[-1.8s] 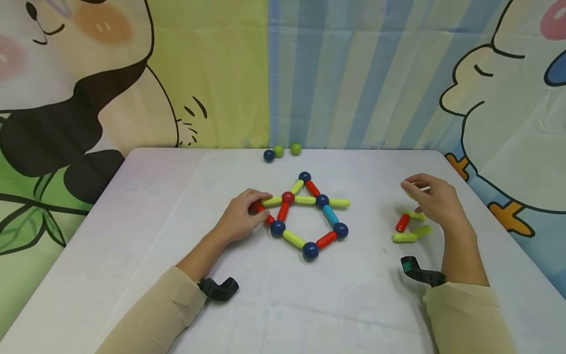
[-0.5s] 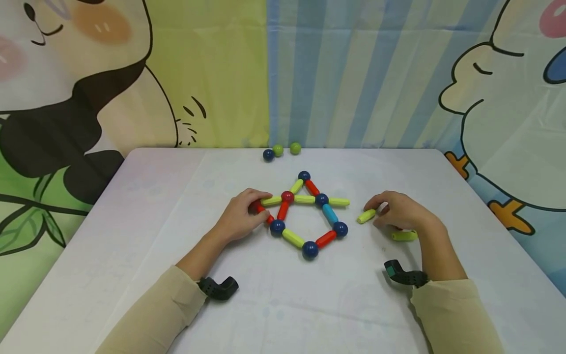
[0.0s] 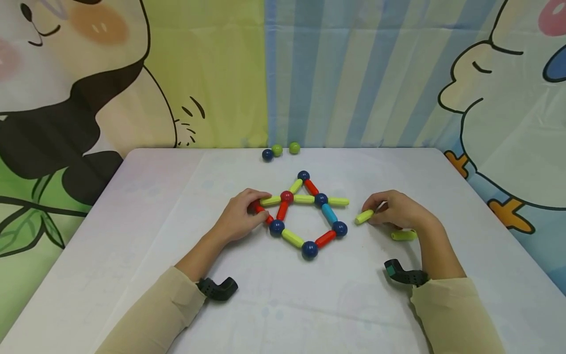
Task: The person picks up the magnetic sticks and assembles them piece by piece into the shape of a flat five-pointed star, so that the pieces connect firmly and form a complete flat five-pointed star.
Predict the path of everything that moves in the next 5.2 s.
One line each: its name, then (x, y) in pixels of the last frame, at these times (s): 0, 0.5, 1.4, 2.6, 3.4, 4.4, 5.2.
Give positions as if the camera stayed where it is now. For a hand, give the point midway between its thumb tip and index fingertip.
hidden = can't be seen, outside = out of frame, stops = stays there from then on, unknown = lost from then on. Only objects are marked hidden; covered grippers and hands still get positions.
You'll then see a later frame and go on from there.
yellow-green magnetic stick: (364, 216) (353, 219) (349, 222) stops
left hand: (267, 205) (267, 205) (267, 206) (267, 206) (277, 214) stops
right hand: (364, 217) (353, 220) (338, 233) (335, 234) (335, 234) (334, 234) (350, 220)

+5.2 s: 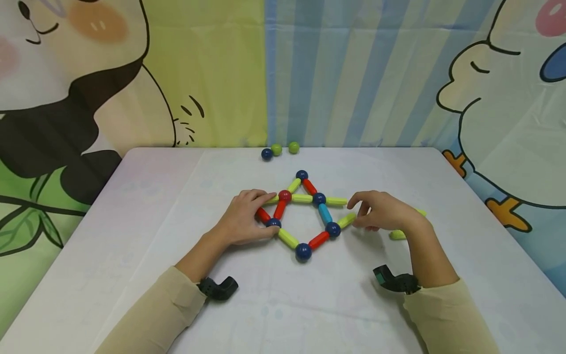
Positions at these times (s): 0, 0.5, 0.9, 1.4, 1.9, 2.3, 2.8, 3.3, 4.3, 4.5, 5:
green magnetic ball: (294, 148) (294, 148) (294, 148) (294, 148) (294, 148) (291, 147) (295, 154) (305, 145) (352, 175) (358, 189) (352, 203)
left hand: (274, 212) (275, 212) (271, 205) (266, 203) stops
right hand: (349, 219) (349, 216) (343, 193) (316, 151) (296, 148) (290, 147) (294, 152) (303, 143) (349, 173) (354, 186) (349, 200)

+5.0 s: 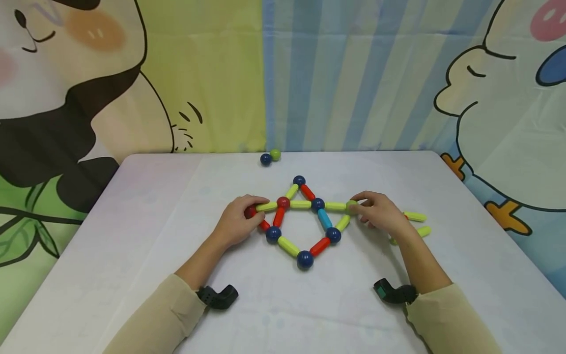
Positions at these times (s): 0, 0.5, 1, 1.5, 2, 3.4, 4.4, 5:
magnetic stick-and-ball star assembly: (302, 222) (302, 222) (302, 222) (302, 222) (305, 225) (307, 210) stops
yellow-green magnetic stick: (343, 222) (343, 222) (343, 222) (340, 224) (339, 208) (313, 181) stops
green magnetic ball: (352, 207) (352, 211) (352, 209) (347, 203) (342, 198) (305, 170) stops
left hand: (264, 208) (264, 209) (265, 209) (264, 209) (263, 213) (267, 203) (273, 212) (274, 214)
right hand: (349, 205) (348, 209) (337, 205) (342, 231) (339, 229) (329, 213) (319, 217) (324, 217)

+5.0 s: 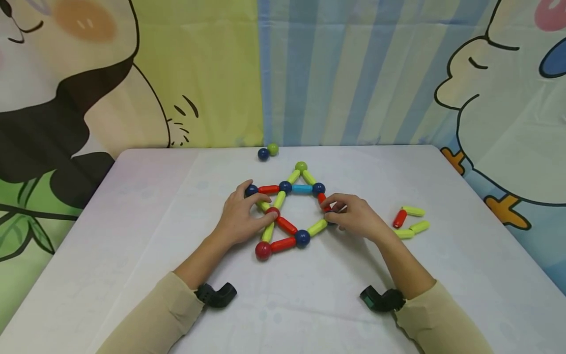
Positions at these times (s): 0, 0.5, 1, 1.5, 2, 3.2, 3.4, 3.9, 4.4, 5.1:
yellow-green magnetic stick: (413, 210) (413, 210) (413, 210) (413, 210) (412, 207) (348, 184) (341, 188) (335, 191) stops
right hand: (322, 213) (322, 212) (356, 197) (406, 199) (408, 208) (343, 186) (335, 190) (330, 193) (333, 193) (378, 193)

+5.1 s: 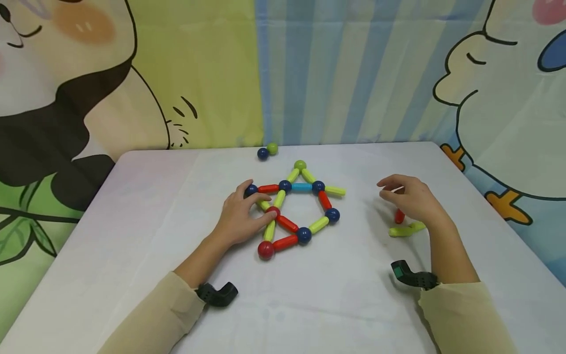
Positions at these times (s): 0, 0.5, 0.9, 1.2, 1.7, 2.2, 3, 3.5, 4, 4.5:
red magnetic stick: (400, 216) (400, 214) (389, 211) (383, 211) (362, 208) (349, 210) (344, 205) stops
right hand: (378, 191) (397, 209) (388, 215) (381, 213) (360, 211) (347, 213) (342, 204) (322, 176) (292, 154) (279, 149)

